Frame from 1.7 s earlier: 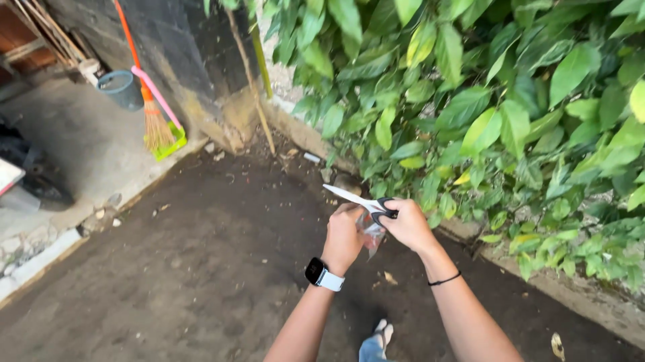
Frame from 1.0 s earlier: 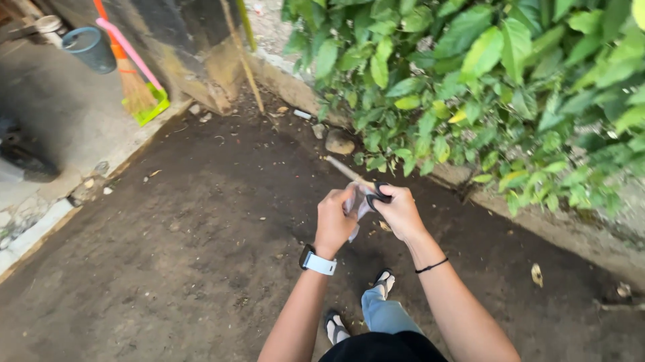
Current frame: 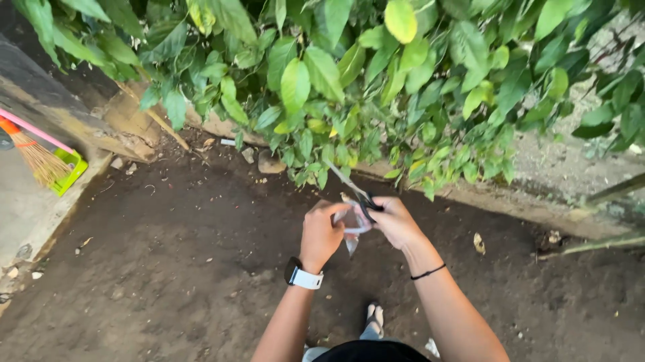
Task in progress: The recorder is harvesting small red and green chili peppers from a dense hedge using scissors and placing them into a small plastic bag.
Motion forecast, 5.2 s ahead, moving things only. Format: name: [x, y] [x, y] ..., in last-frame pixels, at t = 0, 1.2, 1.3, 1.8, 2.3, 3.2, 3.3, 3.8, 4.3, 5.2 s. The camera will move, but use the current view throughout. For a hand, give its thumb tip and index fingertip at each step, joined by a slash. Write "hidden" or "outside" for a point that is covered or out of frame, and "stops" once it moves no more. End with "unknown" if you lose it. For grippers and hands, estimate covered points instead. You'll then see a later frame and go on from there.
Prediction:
black-handled scissors: [359, 193] [300, 191] [289, 196] [276, 149] [292, 98] outside outside outside outside outside
small clear plastic bag of chilies: [352, 226] [298, 226] [287, 238] [245, 195] [226, 125] outside outside outside outside outside
left hand: [339, 222]/[346, 205] [294, 241]/[285, 217] [272, 239]/[273, 222] [232, 181]/[236, 173] [224, 100]/[228, 93] outside outside outside outside outside
right hand: [360, 210]/[356, 208] [304, 203]/[300, 205] [295, 208]/[290, 211] [269, 169]/[268, 184] [278, 120]/[290, 139] [304, 18]/[318, 33] outside/[314, 9] outside outside outside

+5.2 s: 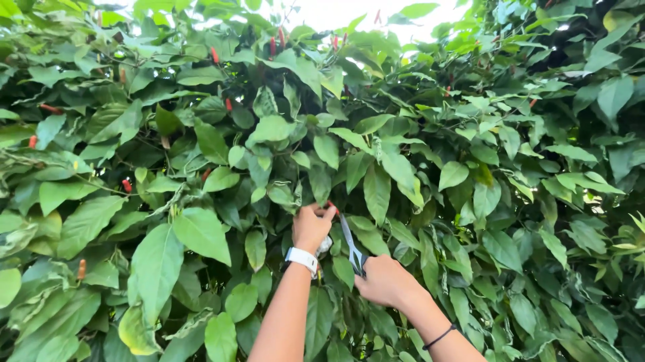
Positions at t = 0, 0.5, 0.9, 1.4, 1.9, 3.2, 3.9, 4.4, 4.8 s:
black-handled scissors: [352, 247] [352, 243] [369, 256] outside outside hidden hidden hidden hidden
small clear plastic bag of chilies: [322, 246] [328, 246] [338, 274] outside outside hidden hidden hidden hidden
small red chili pepper: [332, 207] [342, 210] [351, 230] outside outside hidden hidden hidden hidden
left hand: [334, 209]/[327, 207] [338, 208]/[334, 207] [344, 227]/[340, 224] outside outside unknown
right hand: [357, 278]/[371, 281] [357, 273]/[371, 277] [371, 284]/[386, 297] outside outside unknown

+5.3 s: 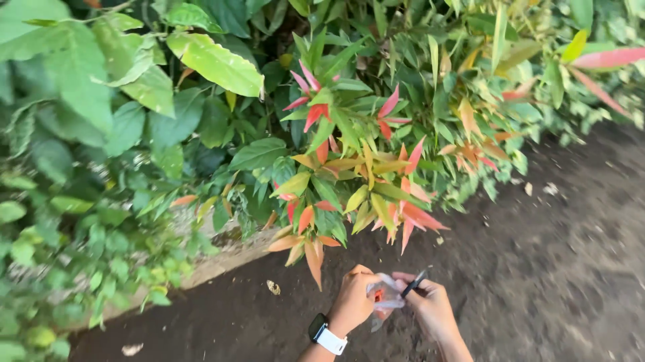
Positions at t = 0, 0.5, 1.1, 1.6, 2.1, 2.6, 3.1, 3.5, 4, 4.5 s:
black-handled scissors: [417, 280] [355, 270] [236, 330] outside outside outside [62, 326] [13, 306] outside outside
small clear plastic bag of chilies: [384, 300] [343, 317] outside outside outside outside outside outside outside outside
left hand: [370, 292]/[380, 280] [332, 313]/[339, 301] outside outside outside outside outside outside outside outside
right hand: [399, 285]/[394, 278] [357, 291]/[350, 290] [241, 346]/[239, 354] outside outside outside [72, 343]/[100, 347] [21, 329]/[32, 335] outside outside

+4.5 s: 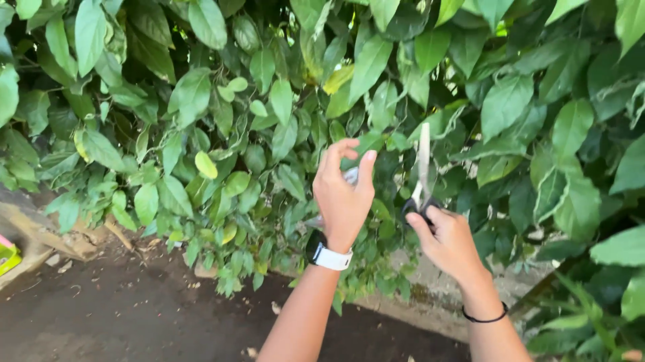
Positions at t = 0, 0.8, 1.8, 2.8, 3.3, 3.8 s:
black-handled scissors: [422, 185] [391, 165] [374, 138] [415, 143] [415, 147] [410, 148]
small clear plastic bag of chilies: [347, 186] [345, 142] [337, 157] [351, 149] [328, 152] hidden
left hand: [370, 153]/[354, 143] [359, 120]/[353, 112] [341, 126]/[339, 122] [361, 109]/[364, 98] [394, 108]/[385, 86] [402, 88]/[383, 70]
right hand: [411, 217]/[420, 223] [385, 194]/[404, 204] [378, 158]/[388, 161] [406, 167]/[410, 174] [405, 171]/[412, 179] [402, 170]/[410, 180]

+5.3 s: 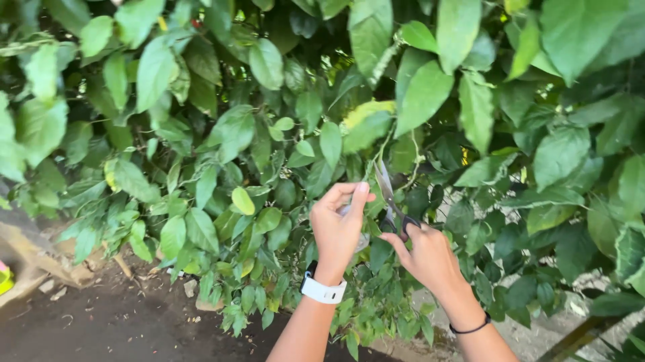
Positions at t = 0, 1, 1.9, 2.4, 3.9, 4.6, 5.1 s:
black-handled scissors: [392, 206] [370, 206] [350, 211] [338, 210] [335, 265] [328, 255] [300, 245]
small clear plastic bag of chilies: [356, 232] [340, 249] [321, 264] [284, 292] [273, 318] hidden hidden
green stem with curled leaf: [367, 176] [343, 189] [321, 211] [303, 244] hidden hidden hidden
small bunch of curled green leaves: hidden hidden hidden hidden hidden [284, 218] [269, 230]
left hand: [364, 187]/[365, 188] [339, 203]/[344, 205] [315, 218]/[319, 220] [296, 254]/[297, 246] [286, 265]/[284, 278] [305, 209]/[292, 211] [275, 221]/[276, 225]
right hand: [385, 237]/[408, 239] [372, 235]/[389, 235] [358, 233]/[364, 231] [315, 231]/[304, 214] [320, 277]/[320, 301] [326, 279]/[335, 286] [300, 273]/[322, 276]

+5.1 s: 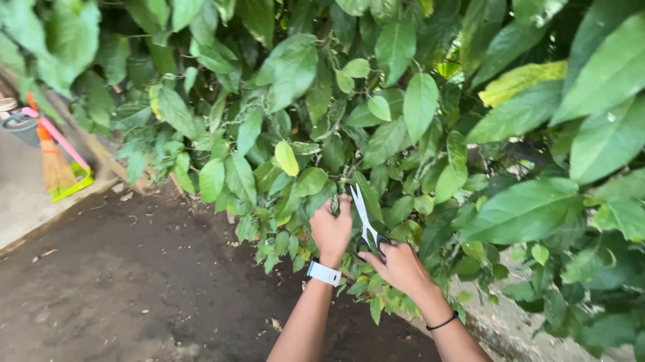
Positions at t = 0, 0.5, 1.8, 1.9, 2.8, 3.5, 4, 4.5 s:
black-handled scissors: [366, 224] [361, 214] [430, 243] [440, 239] [458, 221] [463, 206] [463, 213] [403, 233]
small clear plastic bag of chilies: hidden hidden [385, 300] [387, 294] [431, 205] [436, 225] [429, 250] [361, 313]
small bunch of curled green leaves: [336, 204] [337, 209] [401, 260] [405, 254] [418, 170] [434, 186] [427, 210] [366, 270]
left hand: [344, 195]/[343, 198] [347, 200]/[348, 203] [408, 265]/[417, 269] [413, 263]/[416, 268] [435, 160]/[418, 164] [450, 178]/[449, 181] [442, 204]/[444, 207] [374, 271]/[371, 269]
right hand: [363, 255]/[385, 263] [365, 242]/[377, 249] [409, 252]/[404, 240] [418, 248]/[414, 237] [456, 243]/[452, 255] [446, 232]/[471, 247] [458, 238]/[459, 244] [390, 252]/[382, 244]

